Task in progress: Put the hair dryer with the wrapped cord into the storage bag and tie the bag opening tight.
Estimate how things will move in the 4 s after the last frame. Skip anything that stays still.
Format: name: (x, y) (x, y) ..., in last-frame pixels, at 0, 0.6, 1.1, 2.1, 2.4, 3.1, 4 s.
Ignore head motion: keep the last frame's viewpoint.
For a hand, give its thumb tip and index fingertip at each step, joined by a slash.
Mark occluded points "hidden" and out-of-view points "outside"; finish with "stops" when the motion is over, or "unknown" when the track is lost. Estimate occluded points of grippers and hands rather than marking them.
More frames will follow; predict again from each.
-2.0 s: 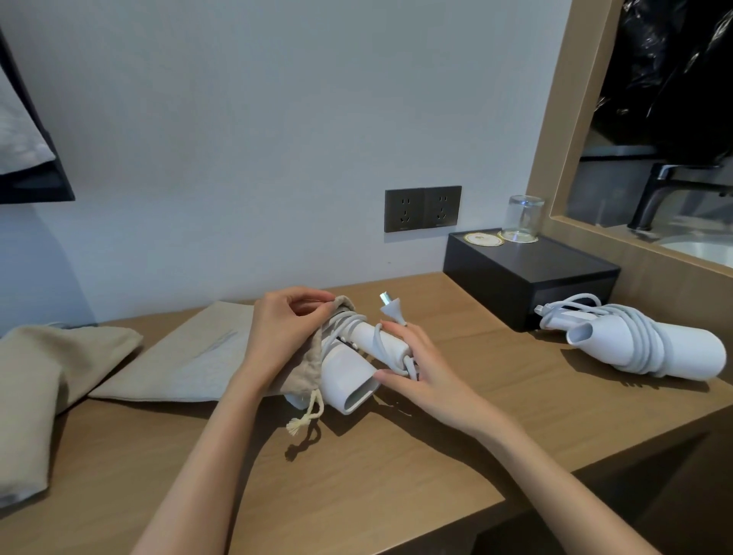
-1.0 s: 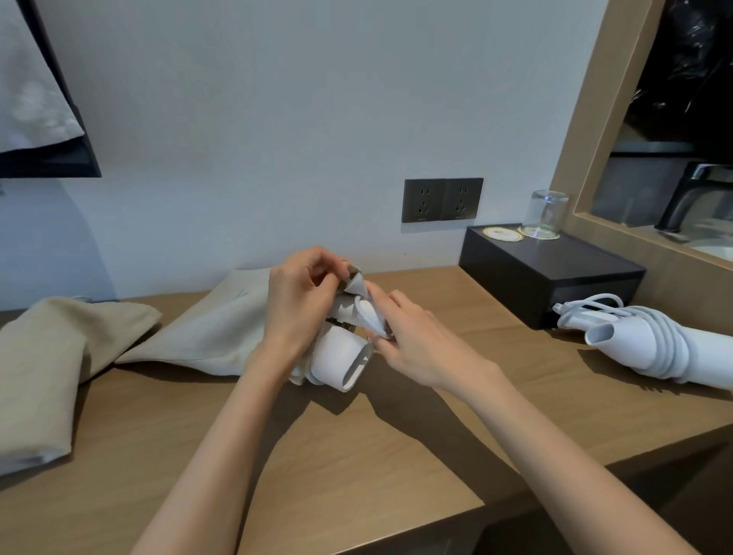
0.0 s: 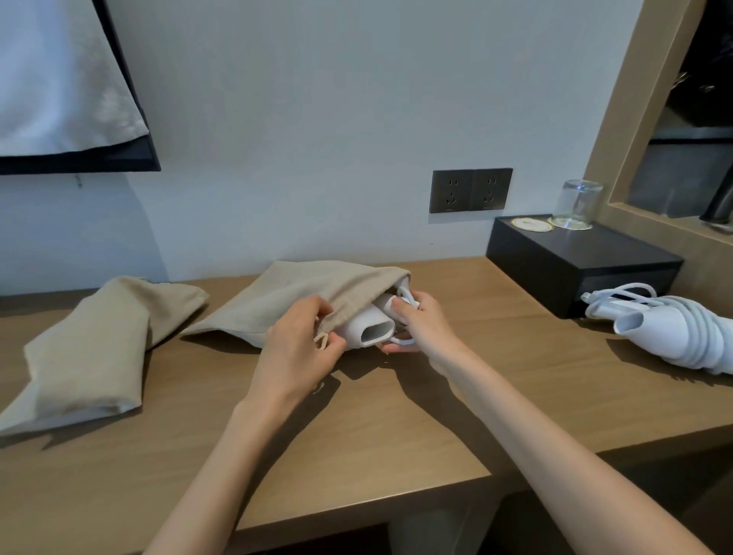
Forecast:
white hair dryer with wrapped cord: (369, 323) (367, 312) (372, 329) (450, 341) (452, 340) (440, 339) hidden
beige drawstring storage bag: (292, 298) (258, 319) (266, 317) (405, 297) (410, 299) (419, 299) (418, 299)
left hand: (330, 334)/(328, 318) (359, 336)/(356, 275) (388, 353)/(379, 310) (454, 361)/(457, 324) (449, 342)/(446, 327) (432, 354)/(455, 304) (374, 341)/(402, 321)
right hand: (394, 297)/(397, 294) (353, 333)/(364, 289) (390, 308)/(390, 294) (484, 336)/(488, 338) (481, 341)/(486, 346) (474, 327)/(482, 313) (446, 362)/(445, 364)

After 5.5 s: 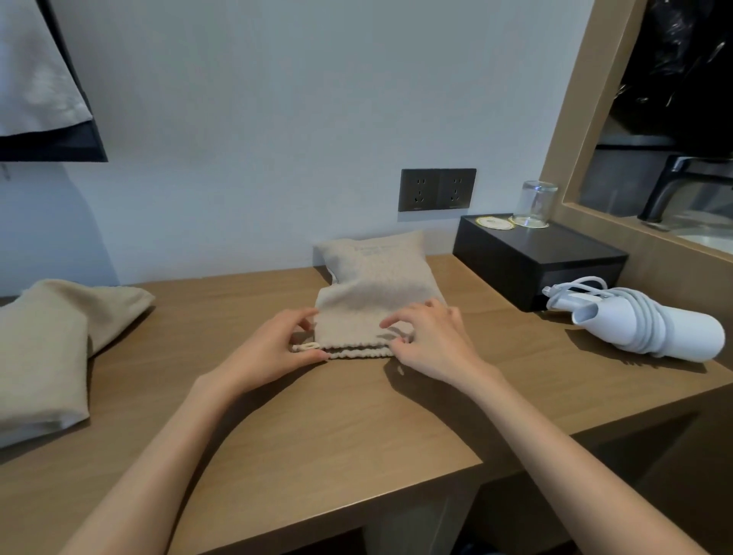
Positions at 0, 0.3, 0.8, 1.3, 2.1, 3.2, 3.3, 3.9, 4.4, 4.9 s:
left hand: (328, 356)/(323, 312) (310, 347)/(308, 345) (278, 313)/(278, 320) (292, 327)/(290, 319) (466, 357)/(463, 355) (368, 339)/(349, 342) (359, 337)/(345, 340) (327, 293)/(341, 316) (329, 271)/(336, 295) (368, 301)/(354, 321)
right hand: (391, 333)/(379, 320) (319, 347)/(314, 331) (325, 330)/(323, 330) (362, 333)/(363, 312) (474, 355)/(476, 359) (440, 346)/(443, 350) (444, 345)/(447, 352) (478, 318)/(470, 322) (460, 309)/(465, 322) (437, 323)/(440, 326)

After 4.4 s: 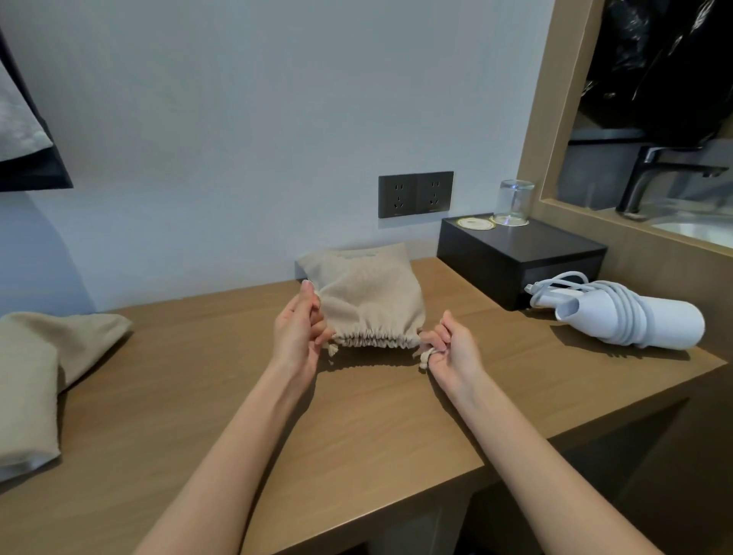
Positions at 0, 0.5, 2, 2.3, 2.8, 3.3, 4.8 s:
beige drawstring storage bag: (366, 293) (367, 299) (368, 299) (365, 296) (363, 294) (365, 293) (360, 279)
left hand: (307, 284)/(314, 308) (348, 312)/(335, 333) (366, 286)/(361, 259) (362, 311)/(363, 269) (351, 320)/(353, 290) (384, 362)/(384, 348) (325, 267)/(363, 272)
right hand: (444, 313)/(448, 326) (420, 329)/(423, 331) (387, 292)/(386, 262) (387, 312)/(381, 273) (407, 317)/(400, 311) (407, 357)/(406, 342) (371, 297)/(362, 299)

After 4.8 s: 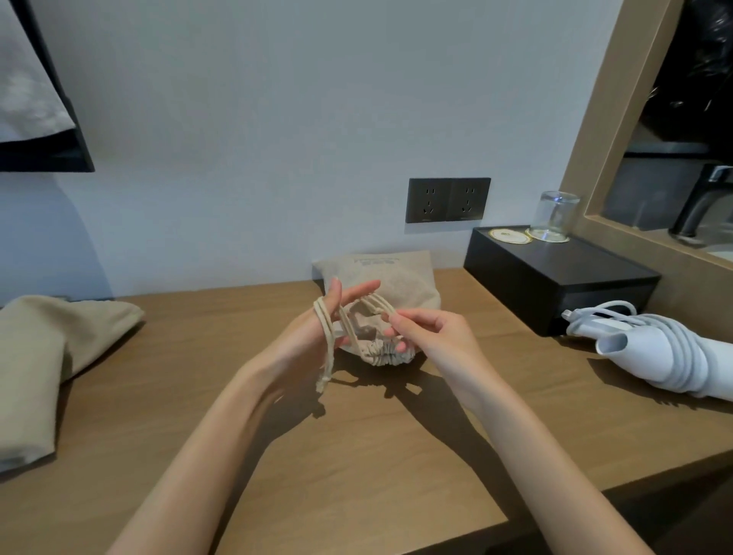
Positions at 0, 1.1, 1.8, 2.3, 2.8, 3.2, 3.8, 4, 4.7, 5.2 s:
left hand: (344, 277)/(386, 284) (377, 341)/(388, 315) (375, 319)/(400, 316) (409, 350)/(423, 349) (360, 323)/(362, 322) (380, 323)/(384, 326) (378, 324)/(389, 334) (375, 322)/(385, 336) (347, 313)/(354, 330) (377, 317)/(389, 307)
right hand: (392, 313)/(382, 314) (404, 335)/(390, 355) (417, 349)/(407, 347) (409, 350)/(410, 346) (491, 332)/(474, 325) (437, 345)/(428, 331) (407, 371)/(421, 363) (410, 363)/(415, 364) (427, 365)/(429, 395) (415, 275)/(396, 293)

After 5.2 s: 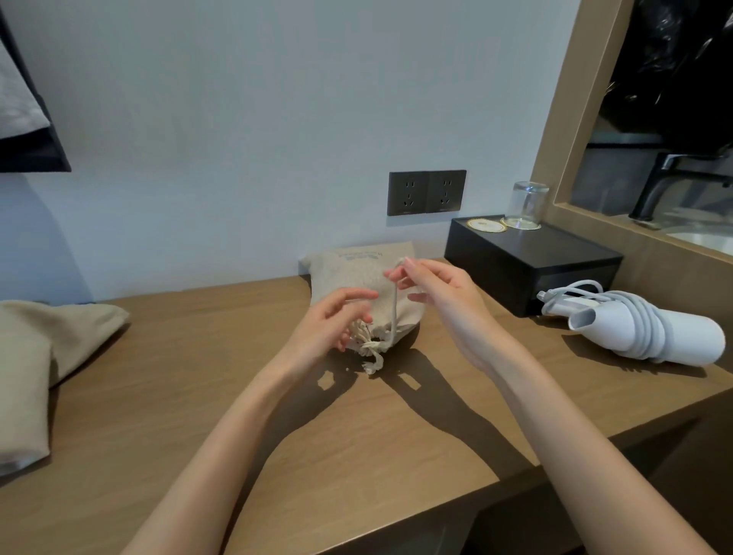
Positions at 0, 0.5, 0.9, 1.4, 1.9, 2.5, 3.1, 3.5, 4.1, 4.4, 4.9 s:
left hand: (367, 305)/(378, 294) (356, 286)/(366, 290) (326, 280)/(333, 278) (330, 306)/(337, 307) (389, 352)/(394, 359) (395, 351)/(388, 343) (402, 356)/(405, 347) (370, 308)/(390, 301) (392, 340)/(406, 323) (397, 336)/(407, 335) (394, 330)/(402, 333)
right hand: (402, 262)/(385, 279) (395, 265)/(377, 275) (364, 317)/(358, 319) (360, 312)/(367, 325) (386, 323)/(388, 319) (388, 322)/(390, 319) (393, 333)/(406, 332) (390, 326)/(397, 313) (398, 336)/(404, 323) (405, 337)/(405, 326) (430, 329)/(425, 338)

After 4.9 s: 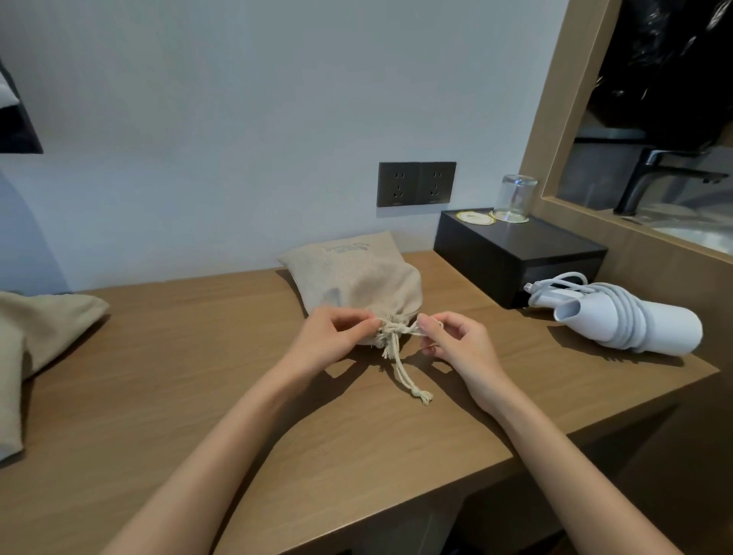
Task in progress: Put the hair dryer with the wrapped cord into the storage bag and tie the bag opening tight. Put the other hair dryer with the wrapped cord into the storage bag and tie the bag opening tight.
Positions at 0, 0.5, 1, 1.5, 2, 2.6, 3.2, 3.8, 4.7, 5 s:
beige drawstring storage bag: (355, 280) (358, 280) (362, 282) (364, 286) (366, 286) (376, 284) (437, 270) (435, 276) stops
beige drawstring storage bag: (22, 343) (22, 343) (22, 343) (22, 343) (22, 343) (22, 343) (22, 343) (22, 343) outside (167, 338)
left hand: (382, 321)/(390, 323) (384, 327)/(366, 337) (385, 301)/(385, 311) (392, 336)/(380, 339) (377, 319)/(372, 322) (355, 300)/(335, 273) (417, 285)/(400, 259) (338, 298)/(338, 264) (35, 401)/(44, 381) (218, 361)/(238, 338)
right hand: (418, 319)/(413, 329) (415, 321)/(406, 340) (432, 309)/(427, 322) (427, 322)/(427, 341) (430, 324)/(434, 333) (392, 346)/(388, 318) (454, 324)/(452, 298) (394, 320)/(383, 296) (230, 352)/(209, 327) (304, 321)/(286, 295)

